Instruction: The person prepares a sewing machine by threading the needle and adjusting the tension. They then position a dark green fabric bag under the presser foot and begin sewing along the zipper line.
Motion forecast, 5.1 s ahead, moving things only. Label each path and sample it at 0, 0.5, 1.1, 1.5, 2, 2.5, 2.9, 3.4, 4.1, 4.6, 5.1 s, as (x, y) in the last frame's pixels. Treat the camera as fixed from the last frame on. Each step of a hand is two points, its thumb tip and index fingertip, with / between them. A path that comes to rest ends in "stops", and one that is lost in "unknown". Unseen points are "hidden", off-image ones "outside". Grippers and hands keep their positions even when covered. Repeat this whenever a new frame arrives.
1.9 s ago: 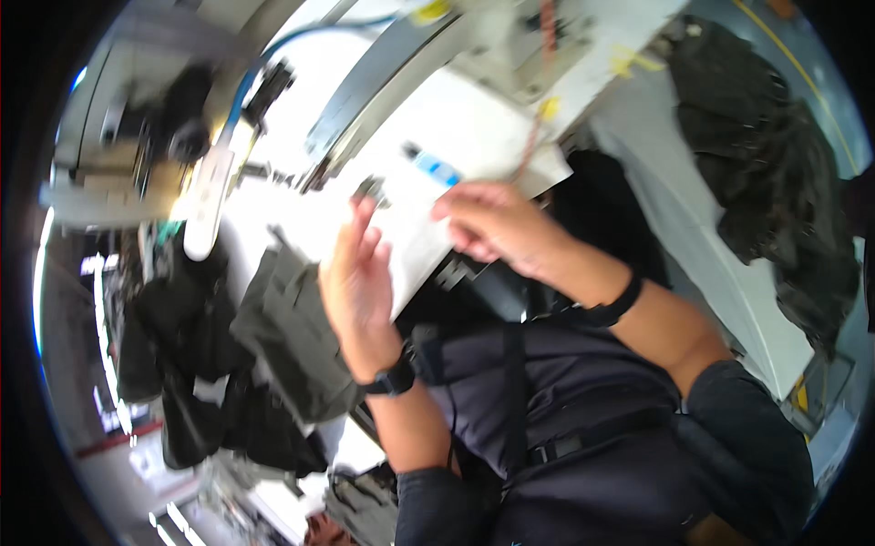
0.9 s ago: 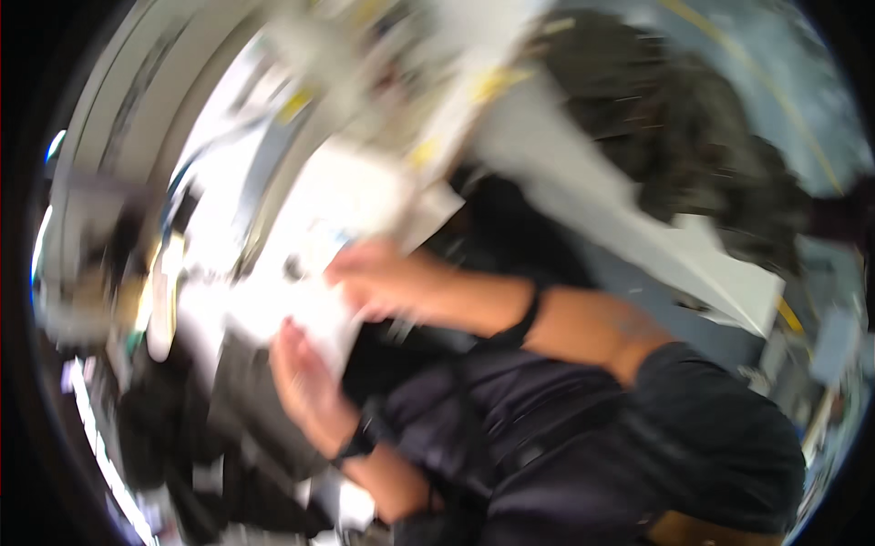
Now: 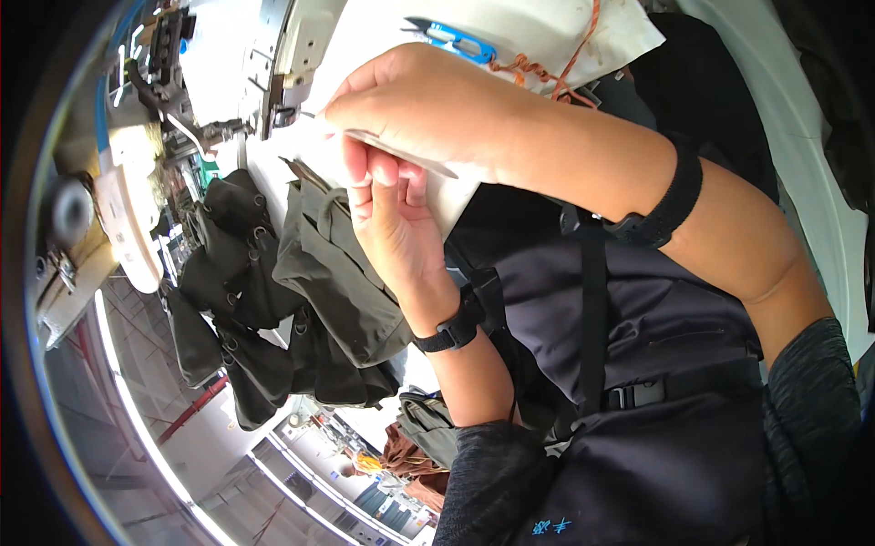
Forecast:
thin metal tweezers: (383, 145) (363, 123) (351, 124) (363, 107) (368, 129) (461, 113) (469, 98) (503, 113) (449, 107) (519, 91) (521, 108)
round metal bobbin case: (381, 88) (381, 88) (381, 88) (381, 88) (381, 88) (381, 88) (381, 88) (381, 88) (373, 120) (387, 128) (388, 120)
left hand: (375, 166)/(368, 149) (373, 167)/(372, 148) (369, 165)/(374, 148) (373, 165)/(378, 147) (379, 166)/(370, 145) (377, 168)/(385, 143) (360, 178)/(381, 157) (381, 168)/(394, 141) (369, 139)/(359, 130) (380, 138)/(371, 128) (396, 116)/(387, 110)
right hand: (332, 126)/(344, 159) (320, 127)/(332, 151) (331, 124)/(346, 150) (306, 127)/(322, 133) (314, 125)/(326, 138) (389, 98)/(394, 113) (399, 78)/(400, 92) (418, 81)/(423, 85) (457, 109)/(467, 108) (483, 103)/(477, 94) (488, 120)/(482, 113)

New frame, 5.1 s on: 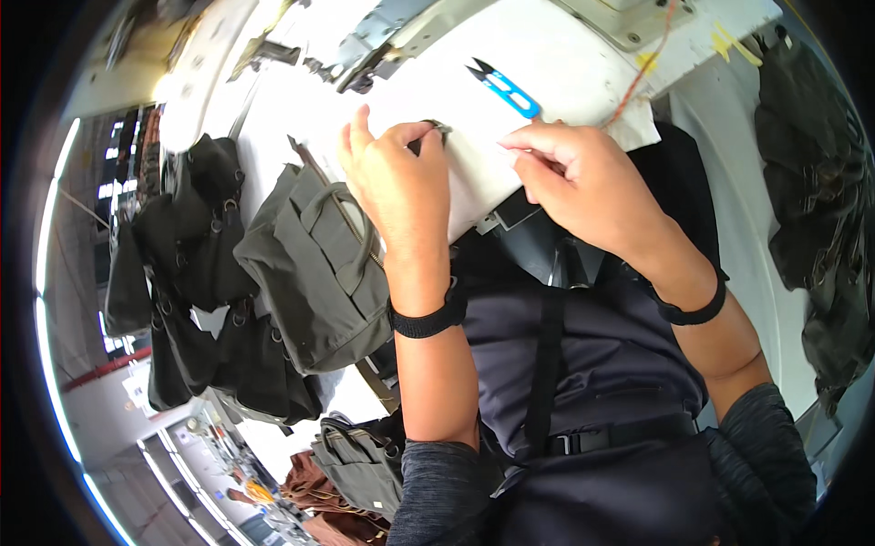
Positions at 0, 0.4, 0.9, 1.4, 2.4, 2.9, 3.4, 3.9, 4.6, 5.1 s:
thin metal tweezers: (547, 161) (446, 127) (456, 151) hidden hidden hidden hidden hidden hidden hidden
left hand: (429, 137)/(423, 129) (422, 139)/(411, 137) (384, 167)/(384, 163) (415, 184)/(414, 178) (410, 188)/(418, 185) (414, 195)/(424, 199) (403, 196)/(413, 189) (359, 151)/(380, 152) (366, 129)/(387, 135) (402, 174)/(423, 184)
right hand: (521, 162)/(513, 156) (464, 137)/(460, 143) (440, 131)/(426, 144) (448, 124)/(446, 141) unknown

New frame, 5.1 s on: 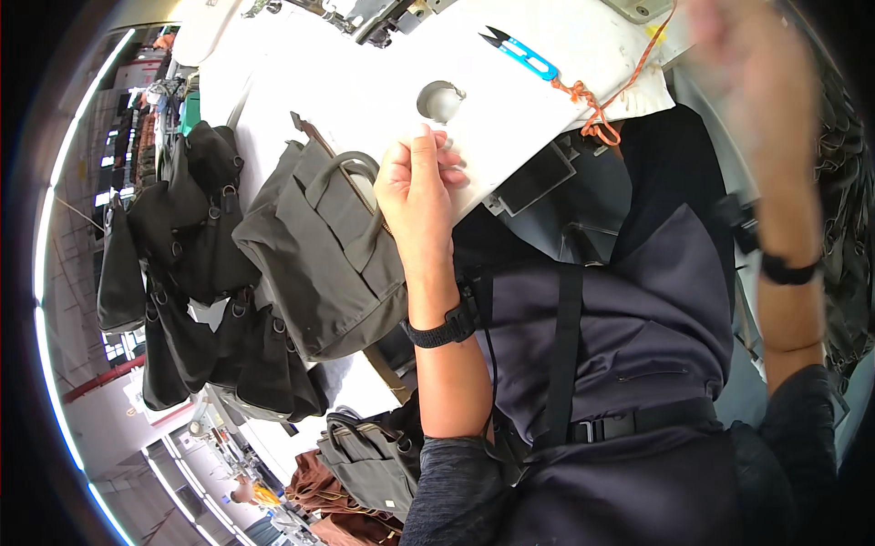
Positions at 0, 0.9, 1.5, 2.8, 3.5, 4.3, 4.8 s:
thin metal tweezers: hidden (429, 59) (424, 63) (435, 67) (415, 151) (433, 149) (517, 128)
left hand: (420, 129)/(442, 141) (437, 128)/(452, 140) (435, 130)/(449, 140) (436, 130)/(450, 138) (429, 136)/(426, 116) (397, 138)/(400, 120) (393, 49)/(396, 55)
right hand: outside (420, 65)/(444, 70) (433, 86)/(451, 86) (425, 68)/(451, 84) (395, 72)/(390, 102) (409, 82)/(400, 110) (486, 60)/(468, 83)

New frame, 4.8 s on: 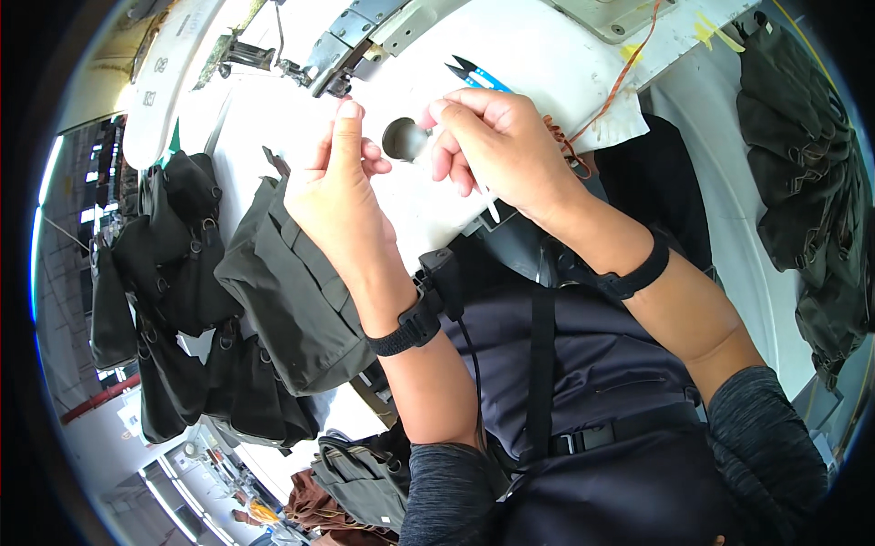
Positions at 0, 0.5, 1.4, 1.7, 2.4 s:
thin metal tweezers: (476, 177) (482, 177) (483, 185) (484, 186) (418, 79)
right hand: (441, 110)/(426, 133) (441, 118)/(427, 140) (430, 129)/(418, 148) (428, 134)/(414, 142) (426, 95)/(411, 74)

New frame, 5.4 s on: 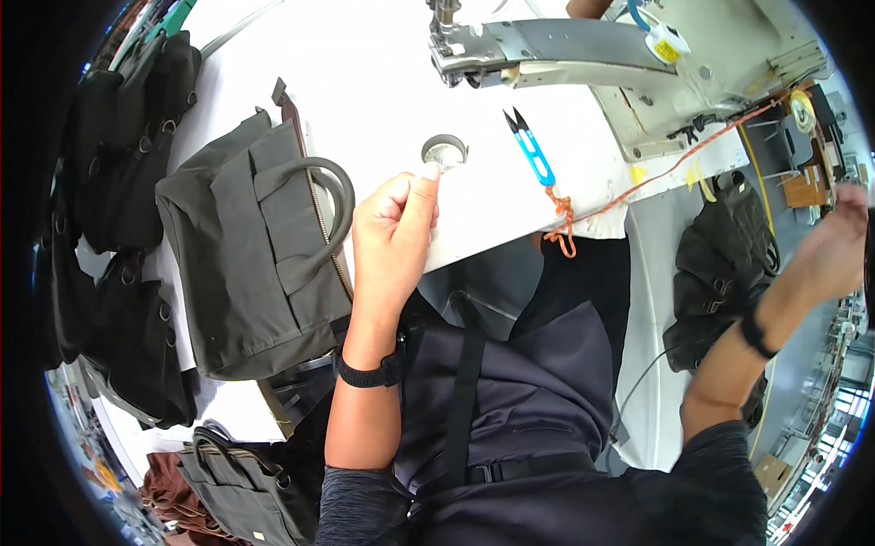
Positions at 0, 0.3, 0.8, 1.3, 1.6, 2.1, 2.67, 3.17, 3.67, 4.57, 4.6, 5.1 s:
thin metal tweezers: hidden (637, 160) (560, 93) (560, 90) (551, 79) (556, 71) (544, 64) (556, 70) (560, 104) (514, 140) (516, 136) (539, 109)
left hand: (426, 173)/(426, 222) (432, 181)/(428, 227) (443, 186)/(438, 227) (447, 188)/(436, 224) (445, 189)/(438, 222) (446, 191)/(437, 222) (447, 190)/(437, 221) (446, 190)/(437, 223) (444, 189)/(438, 222) (438, 188)/(436, 224) stops

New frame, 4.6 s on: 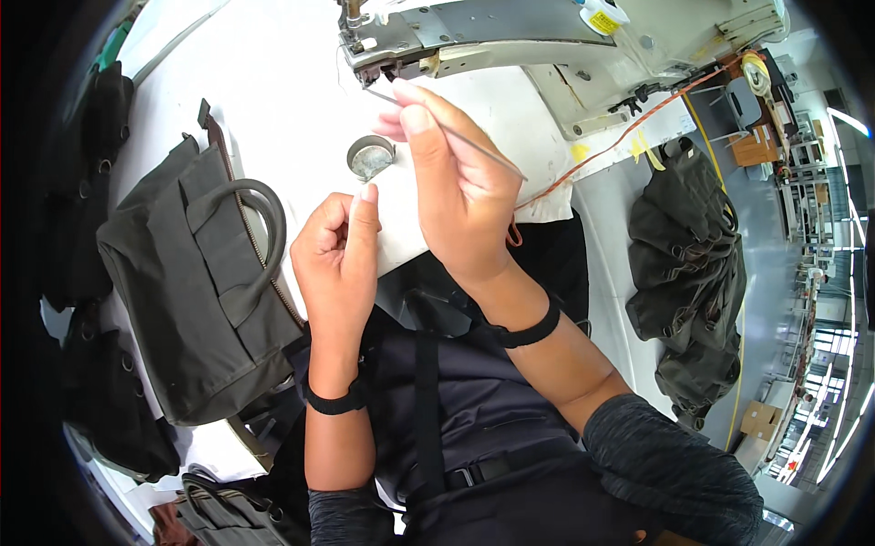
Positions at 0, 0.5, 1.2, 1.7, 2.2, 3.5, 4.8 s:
thin metal tweezers: (446, 130) (469, 97) (471, 114) (459, 119) (472, 112) (515, 166) (580, 118)
left hand: (370, 195)/(373, 232) (366, 194)/(368, 233) (361, 191)/(362, 223) (370, 199)/(363, 196) (357, 193)/(358, 176) (346, 115)/(335, 113) (357, 206)/(362, 197)
right hand: (417, 124)/(404, 95) (452, 90)/(413, 93) (445, 106)/(410, 97) (433, 110)/(404, 96) (450, 102)/(411, 98) (506, 159)/(462, 155) (557, 118)/(539, 108)

